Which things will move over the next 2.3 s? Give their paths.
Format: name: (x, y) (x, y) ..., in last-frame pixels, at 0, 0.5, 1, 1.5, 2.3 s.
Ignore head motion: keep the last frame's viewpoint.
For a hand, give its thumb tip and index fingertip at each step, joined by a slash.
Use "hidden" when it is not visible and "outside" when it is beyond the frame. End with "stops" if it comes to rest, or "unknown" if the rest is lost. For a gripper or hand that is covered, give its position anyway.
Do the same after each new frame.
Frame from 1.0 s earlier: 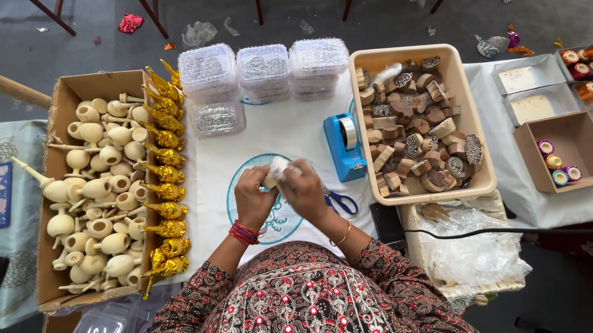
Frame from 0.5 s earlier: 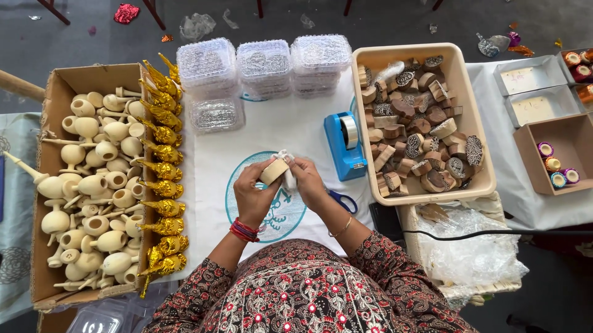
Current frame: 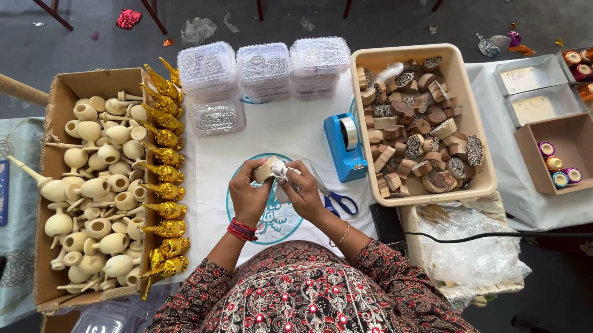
right hand: (280, 180)/(279, 178) (278, 174)/(276, 172) (282, 168)/(279, 168) (284, 161)/(277, 168) (286, 163)/(284, 166)

